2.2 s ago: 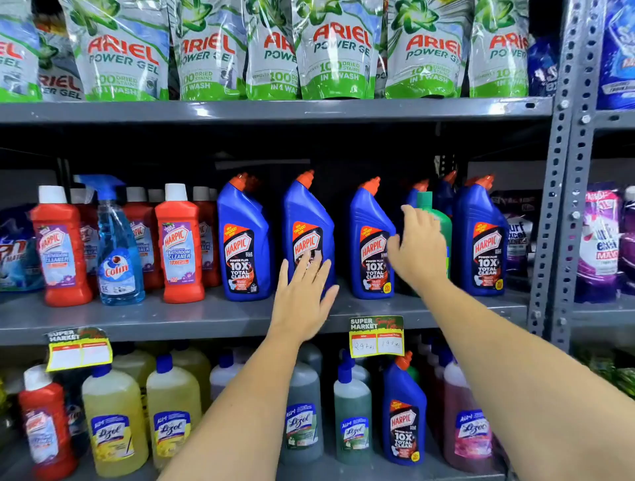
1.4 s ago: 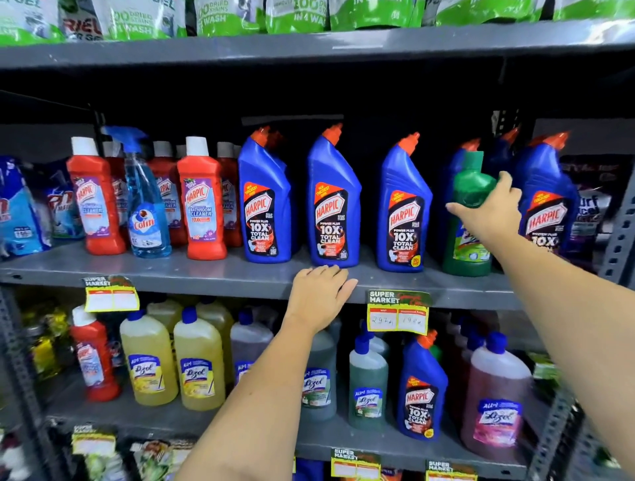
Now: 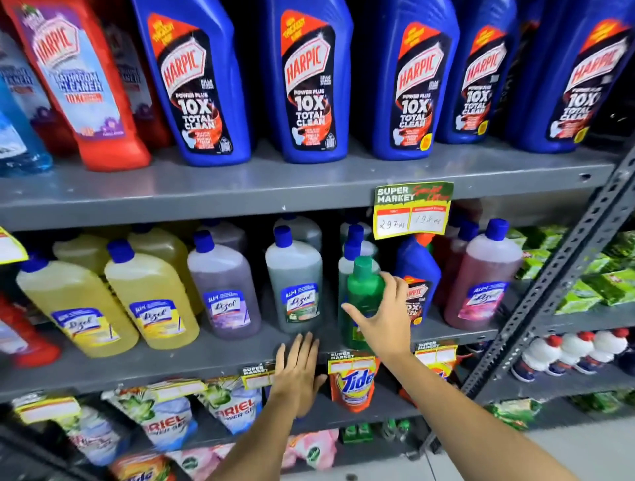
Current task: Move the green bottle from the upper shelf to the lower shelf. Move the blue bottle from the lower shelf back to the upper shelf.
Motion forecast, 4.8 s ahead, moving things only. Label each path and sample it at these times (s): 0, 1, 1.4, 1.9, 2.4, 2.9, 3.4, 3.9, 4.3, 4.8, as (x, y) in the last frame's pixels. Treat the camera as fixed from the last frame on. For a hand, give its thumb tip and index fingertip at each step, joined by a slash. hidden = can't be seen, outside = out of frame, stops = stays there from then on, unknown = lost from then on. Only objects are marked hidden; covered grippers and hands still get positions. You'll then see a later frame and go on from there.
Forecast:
blue Harpic bottle with orange cap: (417, 278) (412, 283) (427, 289) outside (549, 49) (531, 56) (504, 59) (501, 59) (501, 58) (503, 67)
left hand: (322, 364)/(312, 333) (331, 366)/(309, 357) (334, 298)/(339, 284) (398, 178)/(375, 171) (396, 179)/(377, 171) (398, 176)/(376, 170) (397, 176)/(377, 169) (397, 176)/(376, 167) (397, 176)/(376, 168) (345, 269)/(346, 253)
right hand: (343, 304)/(377, 274) (402, 284)/(428, 251) (421, 305)/(439, 265) (627, 184)/outside (536, 53)/outside (477, 120)/(576, 65) (455, 125)/(525, 87) (452, 128)/(514, 91) (457, 122)/(526, 89) (423, 274)/(436, 257)

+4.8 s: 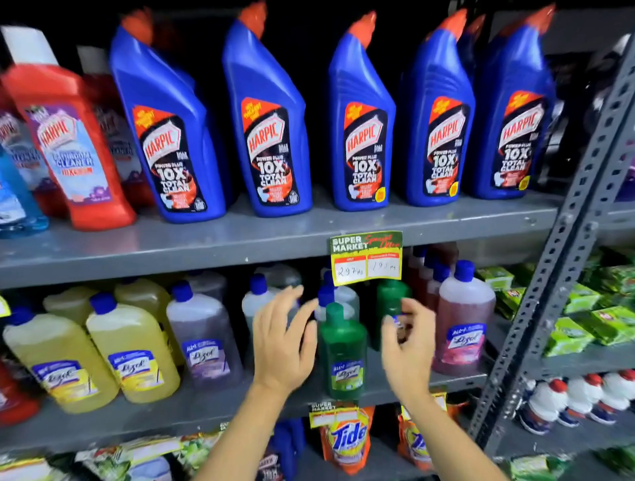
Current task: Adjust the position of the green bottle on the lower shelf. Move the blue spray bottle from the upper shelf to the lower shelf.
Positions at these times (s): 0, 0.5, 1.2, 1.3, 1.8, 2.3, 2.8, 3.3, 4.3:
green Lizol bottle: (343, 354) (343, 347) (393, 333) (399, 330) (400, 331) (400, 334) (400, 334) hidden hidden
left hand: (307, 316)/(311, 300) (310, 420)/(308, 402) (310, 418)/(308, 399) (310, 420)/(308, 398) (309, 418)/(306, 400) (300, 398)/(296, 374) (44, 341)/(41, 308) outside outside
right hand: (390, 318)/(402, 301) (327, 363)/(359, 331) (365, 353)/(404, 329) (373, 350)/(412, 326) (373, 358)/(412, 325) (357, 378)/(372, 351) (90, 282)/(81, 257) outside outside

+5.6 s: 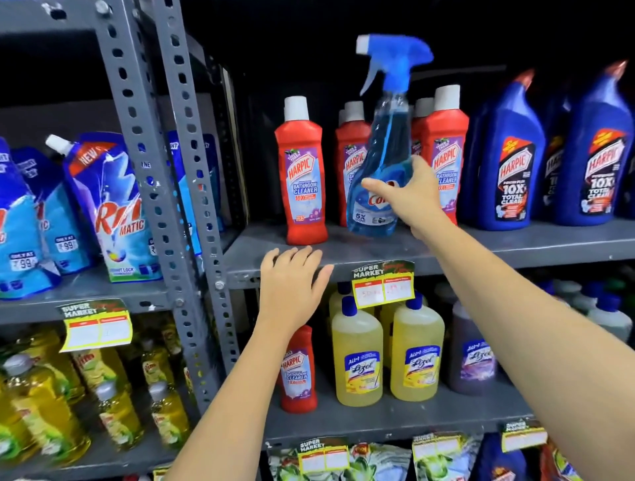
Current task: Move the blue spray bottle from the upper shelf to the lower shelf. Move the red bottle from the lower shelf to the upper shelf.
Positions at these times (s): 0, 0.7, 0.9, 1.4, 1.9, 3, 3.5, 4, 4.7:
blue Colin spray bottle: (384, 149) (395, 368) (385, 372) (377, 368) stops
red Harpic bathroom cleaner bottle: (297, 367) (297, 367) (297, 367) (297, 367) (297, 367) (370, 167) (374, 173) (371, 171) (367, 170)
left hand: (324, 264)/(314, 255) (322, 442)/(326, 434) (314, 445)/(322, 434) (319, 458)/(322, 431) (320, 459)/(323, 428) (316, 298)/(319, 273) (331, 270)/(313, 254) stops
right hand: (362, 180)/(391, 169) (381, 403)/(397, 373) (376, 402)/(390, 374) (381, 428)/(403, 394) (301, 371)/(317, 344) (358, 167)/(367, 153) (365, 170)/(376, 164) (359, 232)/(369, 209) (364, 234)/(369, 208)

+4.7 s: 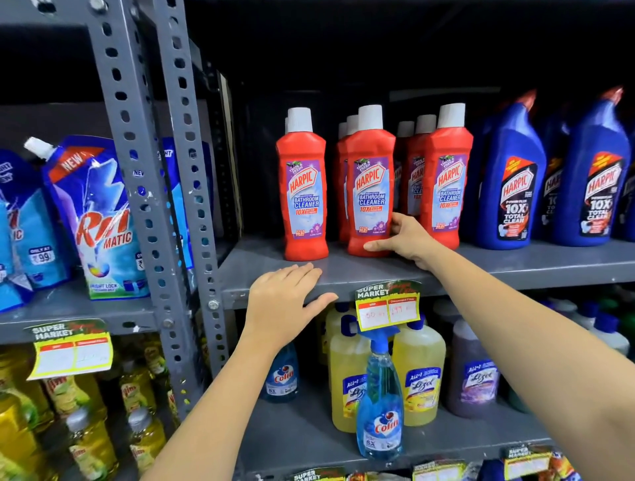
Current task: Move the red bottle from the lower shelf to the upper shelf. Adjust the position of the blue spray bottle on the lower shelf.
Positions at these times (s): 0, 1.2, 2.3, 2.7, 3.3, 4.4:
blue Colin spray bottle: (380, 397) (380, 397) (331, 390) (290, 375) (286, 376) (277, 376)
red Harpic bathroom cleaner bottle: (369, 184) (369, 201) stops
left hand: (331, 288)/(312, 268) (305, 316)/(299, 292) (296, 477)/(294, 454) (296, 477)/(295, 456) outside/(293, 460) outside/(291, 458)
right hand: (366, 251)/(370, 223) (424, 243)/(433, 225) (324, 422)/(343, 395) (290, 401)/(306, 382) (287, 402)/(298, 376) (278, 403)/(291, 378)

